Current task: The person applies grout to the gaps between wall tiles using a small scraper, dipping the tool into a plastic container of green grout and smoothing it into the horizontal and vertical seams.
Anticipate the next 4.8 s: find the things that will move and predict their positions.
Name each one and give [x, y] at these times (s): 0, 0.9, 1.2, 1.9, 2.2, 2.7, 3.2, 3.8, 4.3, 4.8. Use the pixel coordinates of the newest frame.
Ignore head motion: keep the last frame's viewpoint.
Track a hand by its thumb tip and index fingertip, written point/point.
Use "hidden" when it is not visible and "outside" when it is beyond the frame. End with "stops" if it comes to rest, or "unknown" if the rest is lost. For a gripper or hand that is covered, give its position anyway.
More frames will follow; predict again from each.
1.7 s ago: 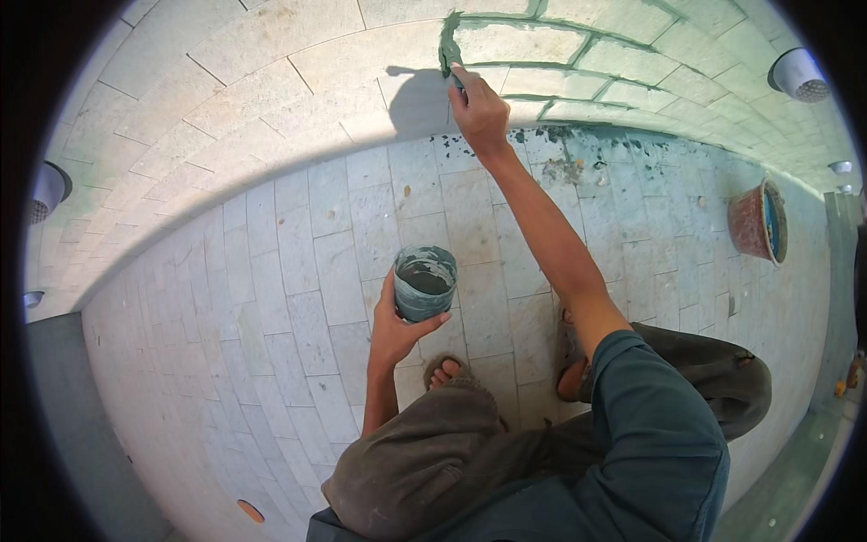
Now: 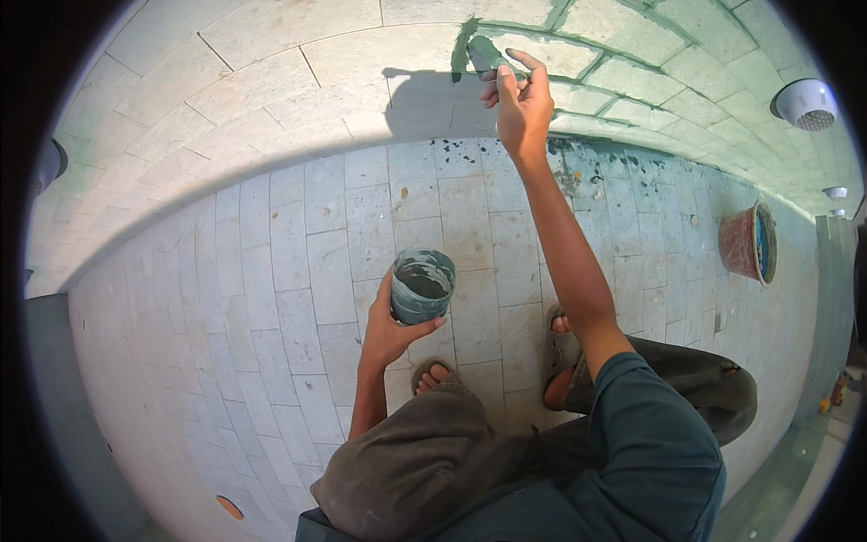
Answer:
plastic cup of green grout: [423, 286] [423, 287] [423, 287] [408, 267] [401, 238] [468, 183] [483, 217] [477, 255] [456, 269] [457, 268]
small grout-covered scraper: [492, 62] [462, 92] [471, 36] [476, 129] [483, 138] [596, 124] [527, 209] [491, 261] [467, 274] [477, 282]
right hand: [500, 68]/[504, 54] [465, 111]/[464, 87] [475, 64]/[475, 38] [481, 135]/[472, 118] [505, 159]/[496, 133] [616, 154]/[611, 117] [555, 224]/[543, 199] [516, 266]/[497, 265] [494, 279]/[476, 275] [487, 281]/[468, 277]

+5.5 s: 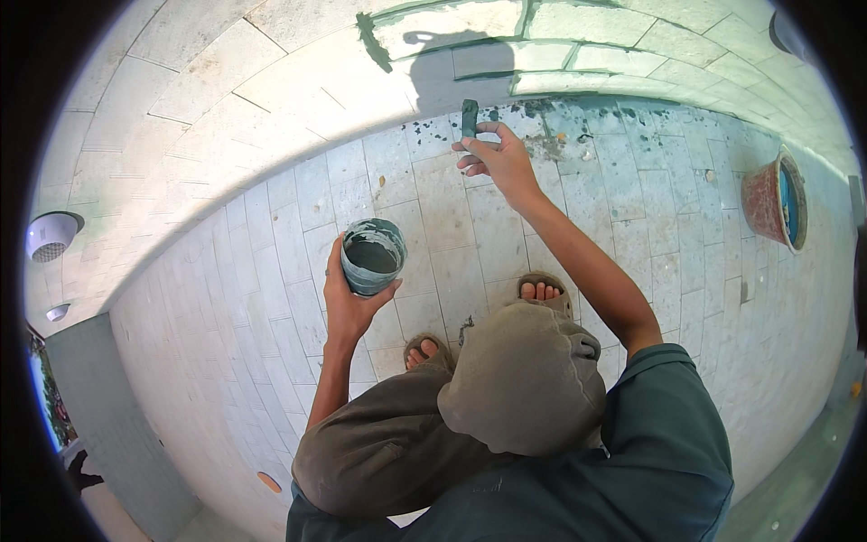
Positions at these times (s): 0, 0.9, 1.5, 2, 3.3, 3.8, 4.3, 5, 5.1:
plastic cup of green grout: [373, 256] [396, 253] [391, 245] [395, 250] hidden [376, 270] [377, 270] hidden hidden
small grout-covered scraper: [469, 122] [496, 113] [497, 85] [495, 90] [466, 86] stops
left hand: [396, 282]/[343, 233] [419, 288]/[366, 233] [416, 278]/[363, 222] [419, 284]/[370, 225] unknown
right hand: [466, 140]/[468, 132] [499, 106]/[492, 103] [491, 99]/[498, 90] [489, 104]/[498, 93] [462, 97]/[467, 79] [466, 96]/[469, 81] [462, 101]/[470, 94] [462, 85]/[469, 81] [463, 91]/[470, 88]

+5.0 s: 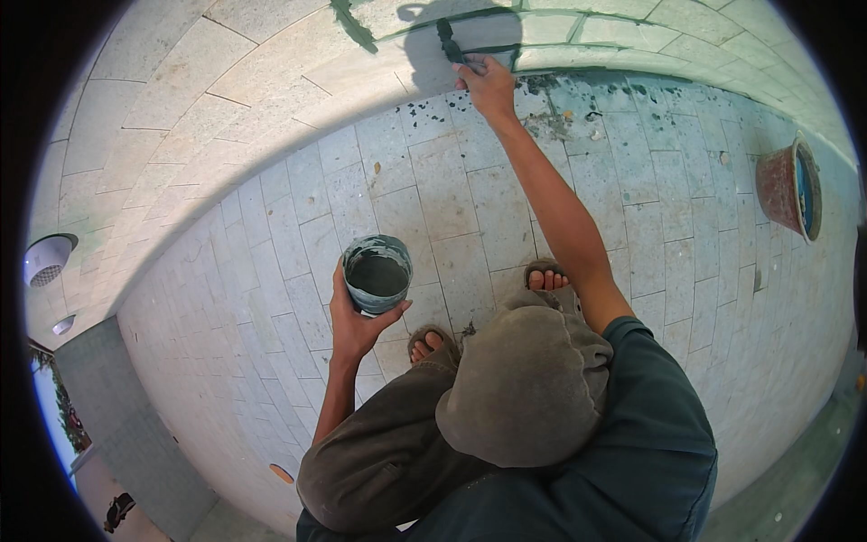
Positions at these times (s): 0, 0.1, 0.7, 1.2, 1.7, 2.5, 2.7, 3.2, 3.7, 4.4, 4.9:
small grout-covered scraper: [462, 58] [463, 63] [462, 61] [464, 75] [460, 75] [459, 82] [461, 75] [449, 72] [445, 64] [459, 65] [462, 82]
right hand: [456, 65]/[463, 60] [457, 71]/[464, 67] [455, 66]/[471, 62] [455, 84]/[469, 79] [456, 84]/[472, 79] [455, 91]/[470, 85] [454, 82]/[457, 91] [441, 64]/[441, 75] [438, 56]/[438, 63] [448, 75]/[460, 67] [456, 89]/[466, 93]

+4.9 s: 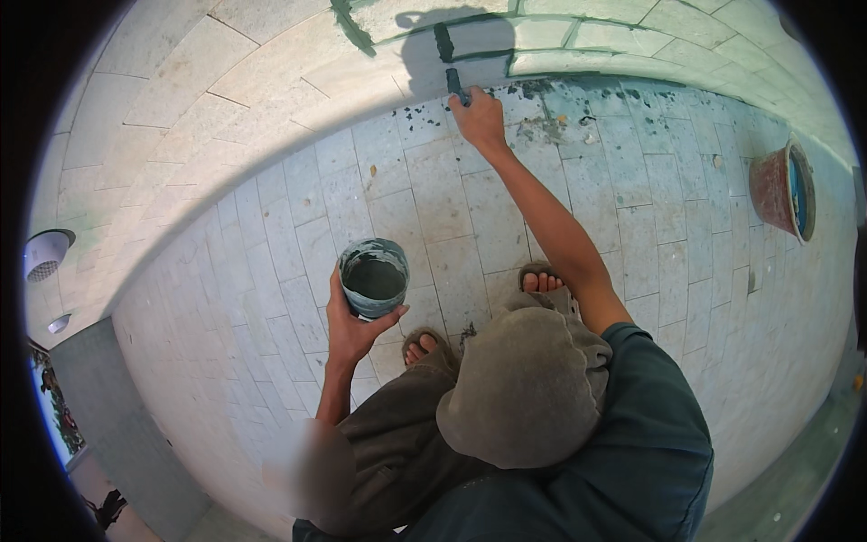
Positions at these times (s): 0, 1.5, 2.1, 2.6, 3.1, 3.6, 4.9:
plastic cup of green grout: [373, 278] [373, 280] [375, 274] [395, 275] [371, 282] [383, 285] [369, 295]
small grout-covered scraper: [457, 87] [449, 95] [390, 110] [403, 271] [365, 277] [354, 288] hidden
left hand: [404, 309]/[358, 260] [404, 310]/[351, 256] [399, 305]/[344, 246] [416, 304]/[367, 245] [397, 291]/[332, 258] [404, 322]/[370, 253] [402, 301]/[332, 273]
right hand: [450, 94]/[460, 98] [448, 85]/[444, 93] [403, 125]/[405, 120] [421, 279]/[412, 259] [394, 285]/[367, 276] [382, 291]/[377, 283] [398, 312]/[399, 306]

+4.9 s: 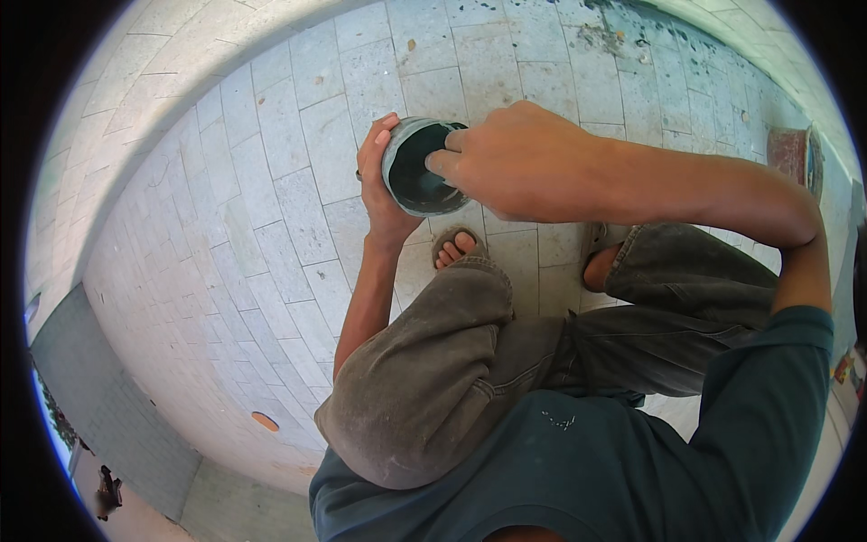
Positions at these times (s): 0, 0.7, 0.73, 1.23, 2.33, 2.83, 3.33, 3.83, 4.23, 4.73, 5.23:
plastic cup of green grout: [425, 167] [383, 143] [383, 143] [376, 157] [380, 167] [379, 168] [379, 167] [379, 166] stops
small grout-covered scraper: hidden [460, 16] [465, 1] outside outside outside outside outside outside outside outside
left hand: [459, 180]/[383, 131] [417, 161]/[350, 132] [418, 160]/[351, 132] [415, 163]/[361, 151] [412, 171]/[379, 160] [413, 172]/[380, 159] [413, 172]/[379, 158] [413, 170]/[376, 158] [416, 171]/[371, 159] stops
right hand: [478, 184]/[476, 177] [483, 25]/[474, 13] [485, 15]/[480, 2] outside outside outside outside outside outside outside outside

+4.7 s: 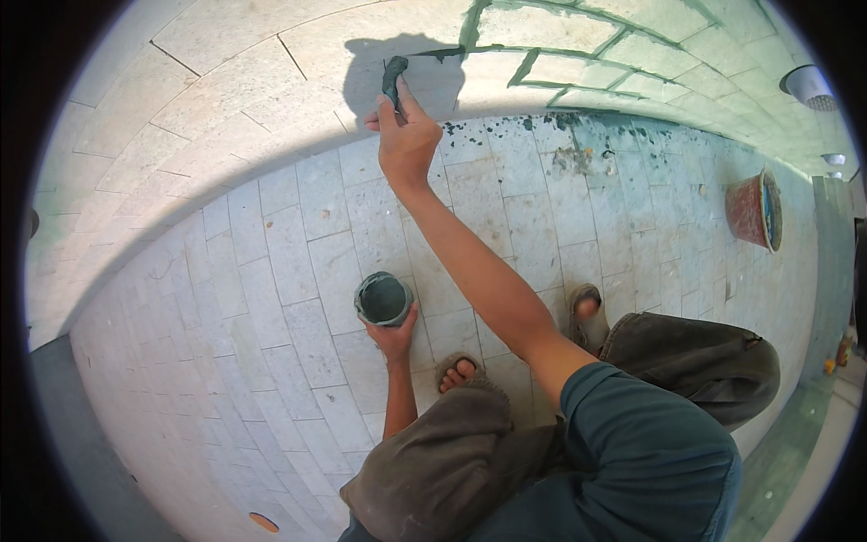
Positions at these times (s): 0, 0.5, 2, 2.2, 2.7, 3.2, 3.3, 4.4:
small grout-covered scraper: [393, 80] [416, 78] [466, 80] [432, 80] [449, 80] [434, 90] [456, 91] [367, 98]
right hand: [382, 100]/[398, 78] [404, 95]/[419, 77] [453, 88]/[470, 82] [415, 87]/[434, 78] [430, 86]/[450, 77] [425, 104]/[438, 94] [444, 102]/[459, 94] [364, 114]/[375, 99]

